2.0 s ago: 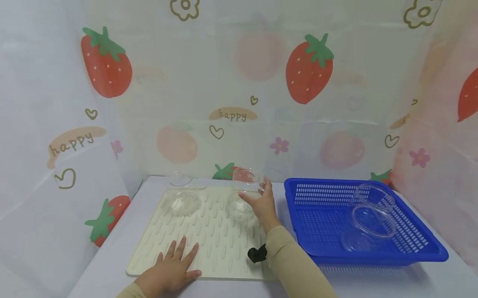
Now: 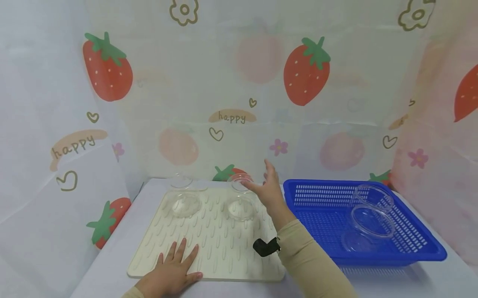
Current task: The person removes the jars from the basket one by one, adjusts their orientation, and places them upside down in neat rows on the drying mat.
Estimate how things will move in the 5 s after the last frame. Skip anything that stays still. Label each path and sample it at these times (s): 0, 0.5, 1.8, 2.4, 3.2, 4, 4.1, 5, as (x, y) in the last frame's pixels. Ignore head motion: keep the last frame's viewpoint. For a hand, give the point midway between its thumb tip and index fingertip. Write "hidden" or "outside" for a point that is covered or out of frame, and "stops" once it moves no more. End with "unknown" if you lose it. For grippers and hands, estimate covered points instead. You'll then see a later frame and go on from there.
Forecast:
clear plastic jar: (367, 230) (367, 230) (367, 230) (364, 229) (340, 226) (321, 221) (320, 220) (312, 215)
right hand: (251, 168) (269, 161) (365, 192) (367, 207) (340, 208) (324, 204) (322, 205) (312, 209)

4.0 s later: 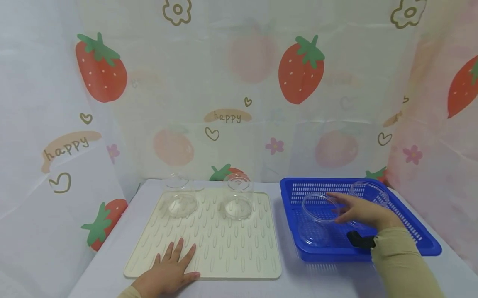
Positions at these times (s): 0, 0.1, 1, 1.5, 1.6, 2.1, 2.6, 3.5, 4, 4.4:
clear plastic jar: (317, 219) (316, 218) (308, 213) (307, 212) (308, 211) (307, 206) (307, 204) (314, 188) (313, 182) (303, 183)
right hand: (321, 202) (318, 203) (308, 207) (306, 204) (306, 203) (305, 194) (304, 192) (309, 180) (308, 174) (300, 176)

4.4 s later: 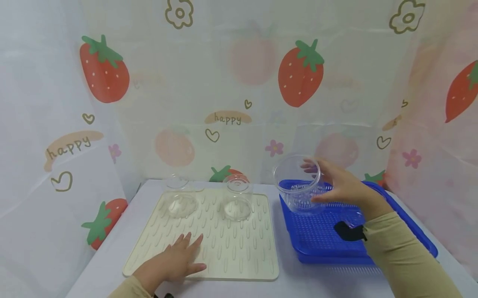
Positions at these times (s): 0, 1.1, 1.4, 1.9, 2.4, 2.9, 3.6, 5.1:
clear plastic jar: (300, 185) (259, 215) (255, 223) (257, 226) (254, 215) (248, 194) (249, 189) (254, 186)
left hand: (205, 243) (244, 214) (248, 220) (251, 224) (238, 212) (226, 198) (227, 198) (225, 216)
right hand: (298, 177) (262, 208) (258, 218) (258, 219) (270, 196) (274, 185) (262, 184) (266, 175)

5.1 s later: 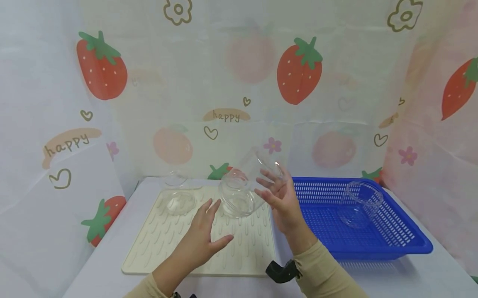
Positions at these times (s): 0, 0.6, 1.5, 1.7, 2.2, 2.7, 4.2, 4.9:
clear plastic jar: (253, 183) (244, 182) (218, 188) (204, 190) (177, 209) (166, 224) (166, 228) (168, 229)
left hand: (224, 213) (212, 238) (210, 254) stops
right hand: (264, 173) (255, 172) (226, 175) (212, 179) (187, 192) (172, 205) (174, 213) (186, 201)

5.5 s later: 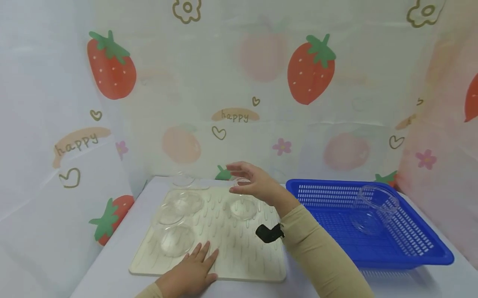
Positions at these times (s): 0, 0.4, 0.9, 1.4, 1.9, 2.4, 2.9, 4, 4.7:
clear plastic jar: (373, 209) (373, 209) (373, 209) (373, 209) (373, 209) (373, 209) (372, 208) (337, 208) (318, 208)
right hand: (226, 177) (259, 170) (309, 171) (356, 173) (373, 182) (374, 187) (372, 191) (340, 195) (321, 199)

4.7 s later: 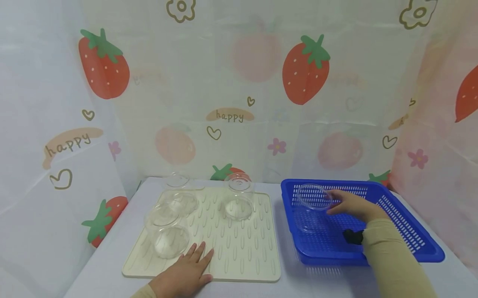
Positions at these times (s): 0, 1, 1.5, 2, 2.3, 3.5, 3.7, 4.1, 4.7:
clear plastic jar: (311, 208) (306, 207) (309, 207) (308, 204) (313, 197) (304, 187) (298, 190) (287, 200) (271, 209)
right hand: (315, 199) (305, 194) (304, 193) (303, 189) (308, 184) (300, 178) (295, 181) (285, 190) (269, 202)

